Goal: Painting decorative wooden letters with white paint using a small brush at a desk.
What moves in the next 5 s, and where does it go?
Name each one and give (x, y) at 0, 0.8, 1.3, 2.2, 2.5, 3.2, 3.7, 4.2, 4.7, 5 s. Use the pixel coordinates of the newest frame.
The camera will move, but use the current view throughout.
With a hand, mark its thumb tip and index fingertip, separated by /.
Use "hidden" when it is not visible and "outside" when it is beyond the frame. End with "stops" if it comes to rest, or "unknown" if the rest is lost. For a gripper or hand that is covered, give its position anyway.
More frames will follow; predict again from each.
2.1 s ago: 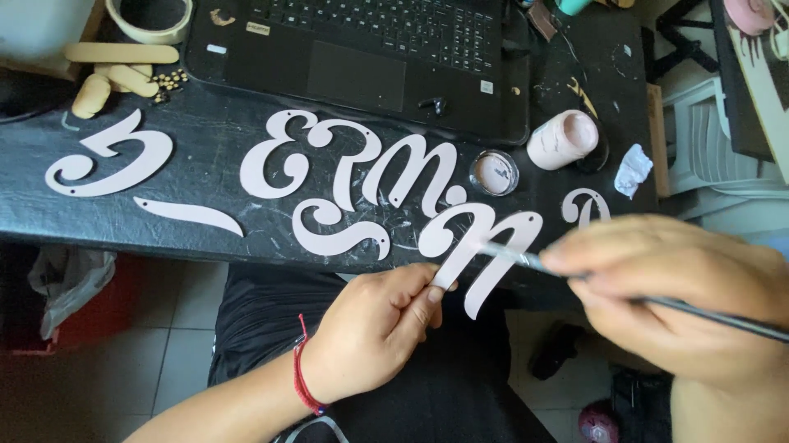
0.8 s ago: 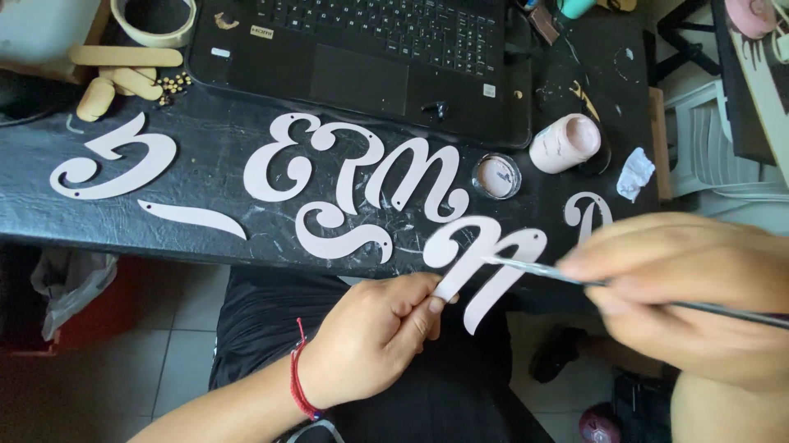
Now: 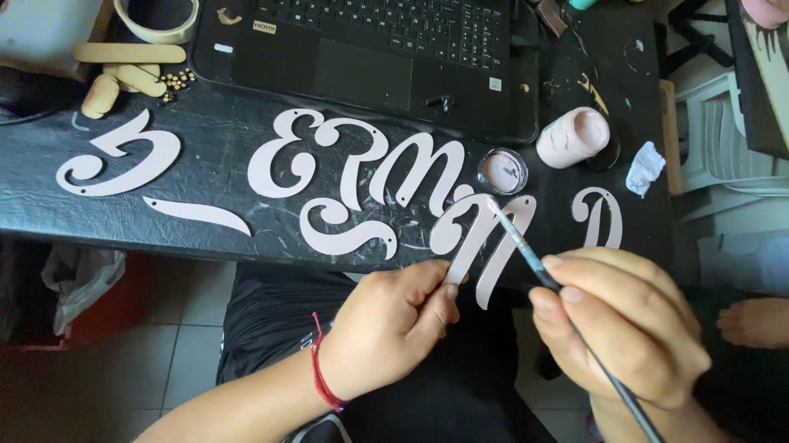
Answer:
white wooden script letter N: (480, 234) (483, 228) (488, 232) (486, 239) (491, 245) (486, 245) (489, 248) (493, 251) (496, 255) (497, 257)
small paintbrush with dark handle: (560, 295) (569, 292) (571, 296) (549, 328) (566, 321) (524, 330) (533, 329) (581, 314) (589, 326) (593, 293)
left hand: (448, 291)/(445, 311) (452, 287)/(445, 301) (452, 289)/(448, 301) (450, 295)/(448, 302) (454, 298)/(450, 315) (449, 302)/(437, 322) (451, 303)/(440, 330) (452, 304)/(436, 331) (453, 307)/(438, 329) (453, 312)/(438, 330)
right hand: (538, 300)/(564, 299) (548, 303)/(581, 308) (556, 310)/(588, 312) (536, 339)/(571, 340) (545, 317)/(579, 317) (510, 338)/(528, 340) (518, 343)/(532, 350) (572, 325)/(592, 319) (584, 323)/(605, 323) (590, 300)/(617, 297)

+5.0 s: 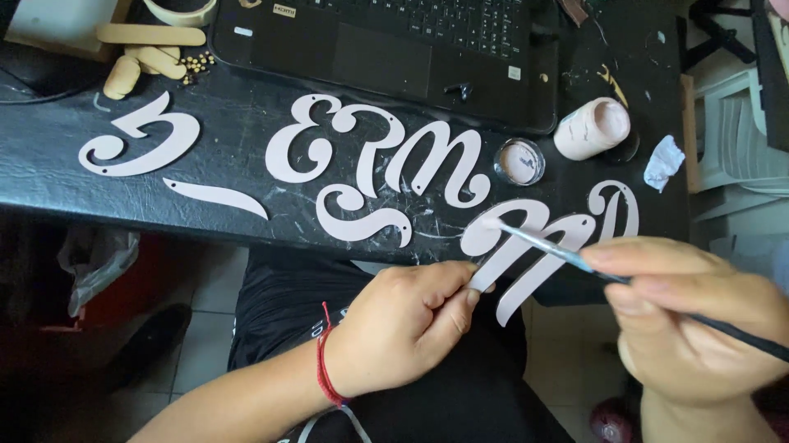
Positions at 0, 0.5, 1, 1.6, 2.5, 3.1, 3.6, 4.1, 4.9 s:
white wooden script letter N: (518, 244) (519, 245) (516, 243) (520, 246) (525, 247) (529, 242) (507, 235) (507, 238) (500, 228)
small paintbrush with dark handle: (616, 281) (621, 304) (620, 282) (588, 323) (610, 326) (566, 266) (607, 318) (666, 266) (636, 305)
left hand: (471, 298)/(456, 316) (472, 298)/(455, 314) (469, 296)/(455, 307) (470, 299)/(463, 307) (474, 302)/(463, 312) (470, 306)/(469, 300) (464, 285)/(449, 310) (463, 285)/(450, 310) (458, 279)/(479, 283)
right hand: (613, 288)/(642, 285) (625, 312)/(647, 309) (614, 295)/(637, 281) (579, 347)/(581, 320) (590, 340)/(615, 317) (555, 186)/(569, 200) (573, 321)/(596, 303) (638, 259)/(686, 252) (597, 308)/(645, 284)

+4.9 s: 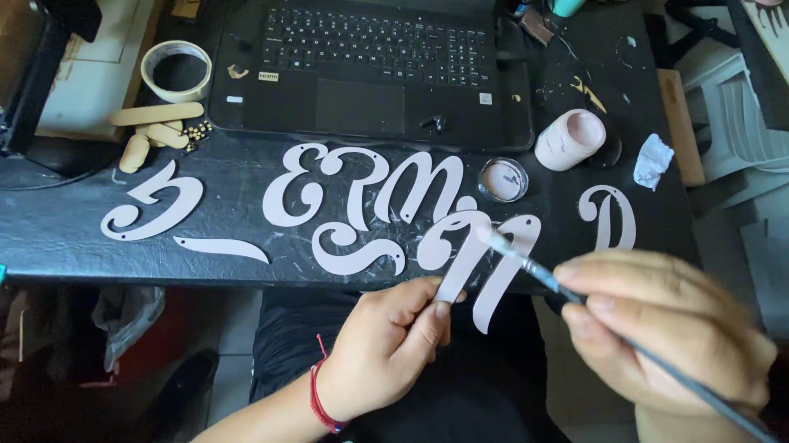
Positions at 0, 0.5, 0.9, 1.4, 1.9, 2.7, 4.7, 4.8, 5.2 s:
white wooden script letter N: (473, 252) (462, 242) (456, 238) (458, 245) (470, 259) (458, 273) (429, 271) (432, 270) (427, 277)
small paintbrush with dark handle: (598, 315) (585, 340) (651, 261) (562, 257) (541, 251) (522, 256) (675, 263) (649, 306) (561, 337)
left hand: (439, 305)/(461, 307) (443, 296)/(453, 314) (456, 305)/(477, 279) (476, 311)/(479, 278) (485, 332)/(477, 300) (446, 347)/(437, 259) (407, 328)/(388, 239) (410, 332)/(395, 240) (404, 341)/(395, 246)
right hand: (566, 321)/(600, 294) (583, 350)/(604, 327) (623, 286)/(629, 268) (495, 279)/(546, 242) (477, 259)/(524, 227) (478, 267)/(504, 245) (680, 240)/(683, 250) (668, 287)/(637, 294) (598, 369)/(567, 329)

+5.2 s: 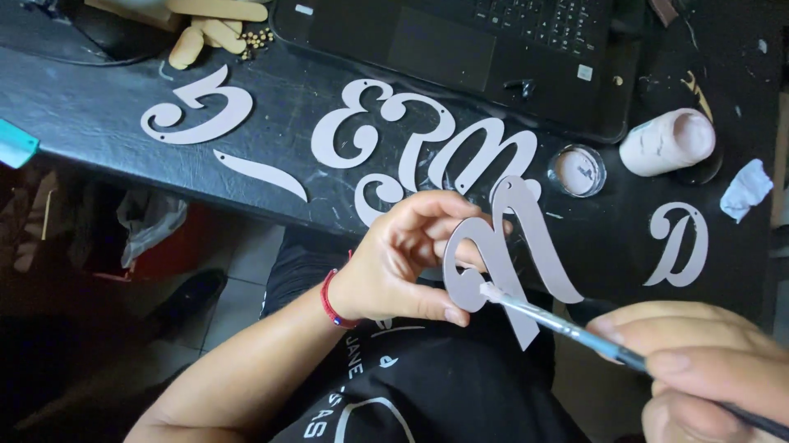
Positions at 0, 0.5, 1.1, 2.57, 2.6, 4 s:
white wooden script letter N: (502, 258) (497, 264) (493, 270) (497, 283) (498, 282) (499, 299)
small paintbrush with dark handle: (639, 362) (631, 360) (628, 354) (619, 338) (619, 342) (610, 357)
left hand: (457, 321)/(471, 214) (454, 331)/(468, 219) (446, 339)/(470, 222) (443, 349)/(477, 228) (443, 349)/(476, 229) (441, 355)/(487, 239)
right hand: (676, 409)/(651, 356) (649, 377)/(640, 358) (694, 364)/(650, 349) (681, 352)/(636, 327) (682, 355)/(635, 334) (674, 365)/(623, 340)

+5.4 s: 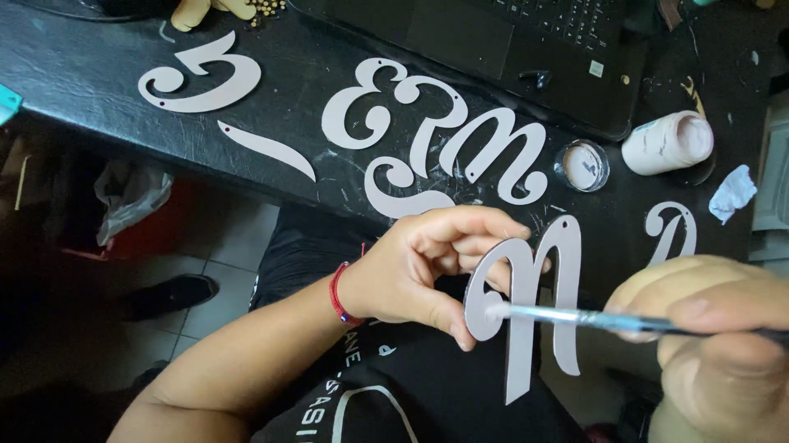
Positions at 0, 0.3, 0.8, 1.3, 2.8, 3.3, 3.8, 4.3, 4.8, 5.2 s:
white wooden script letter N: (525, 295) (525, 295) (513, 279) (513, 255) (504, 263) (495, 254) (493, 252) (495, 254) (494, 265) (484, 262)
small paintbrush with dark handle: (660, 326) (653, 328) (700, 321) (643, 373) (639, 385) (653, 435) outside (592, 398) (625, 399) (727, 401)
left hand: (462, 350)/(517, 231) (462, 352)/(516, 234) (454, 334)/(503, 223) (458, 312)/(495, 202) (438, 310)/(493, 207) (432, 302)/(483, 196) (434, 302)/(485, 200) (438, 303)/(487, 204) (430, 307)/(490, 209) (419, 298)/(481, 208)
right hand: (738, 339)/(690, 315) (754, 349)/(688, 320) (788, 354)/(747, 312) (677, 393)/(655, 368) (648, 417)/(666, 394) outside outside (623, 433)/(597, 393) (669, 423)/(639, 396) (756, 420)/(725, 389)

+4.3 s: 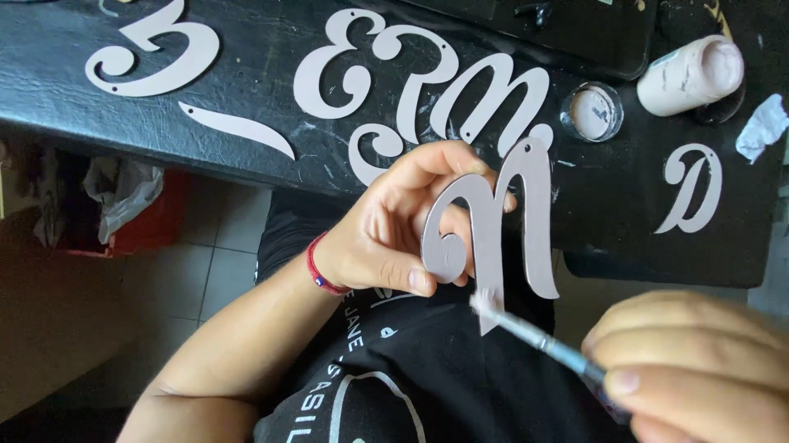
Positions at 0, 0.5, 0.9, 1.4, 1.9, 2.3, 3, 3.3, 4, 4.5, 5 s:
white wooden script letter N: (488, 228) (488, 241) (476, 239) (475, 235) (489, 249) (498, 260) (497, 272) (495, 274) (503, 285) stops
small paintbrush with dark handle: (607, 381) (644, 377) (758, 362) (758, 374) (685, 394) (657, 294) (711, 279) (720, 229) (616, 296) (649, 262) (705, 272)
left hand: (426, 290)/(477, 170) (417, 296)/(480, 176) (403, 287)/(471, 175) (399, 280)/(471, 172) (413, 293)/(491, 186) (422, 303)/(504, 197) (415, 308)/(503, 205) (416, 312)/(506, 208) (423, 323)/(517, 221) (421, 324)/(510, 223) (425, 317)/(512, 196)
right hand: (643, 420)/(613, 376) (696, 402)/(660, 373) outside/(755, 349) (783, 382)/(785, 366) (763, 428)/(720, 380) (734, 299)/(677, 283) (779, 280)/(737, 262) (772, 249)/(737, 232) (704, 291)/(655, 278) (762, 275)/(694, 247) outside/(758, 261)

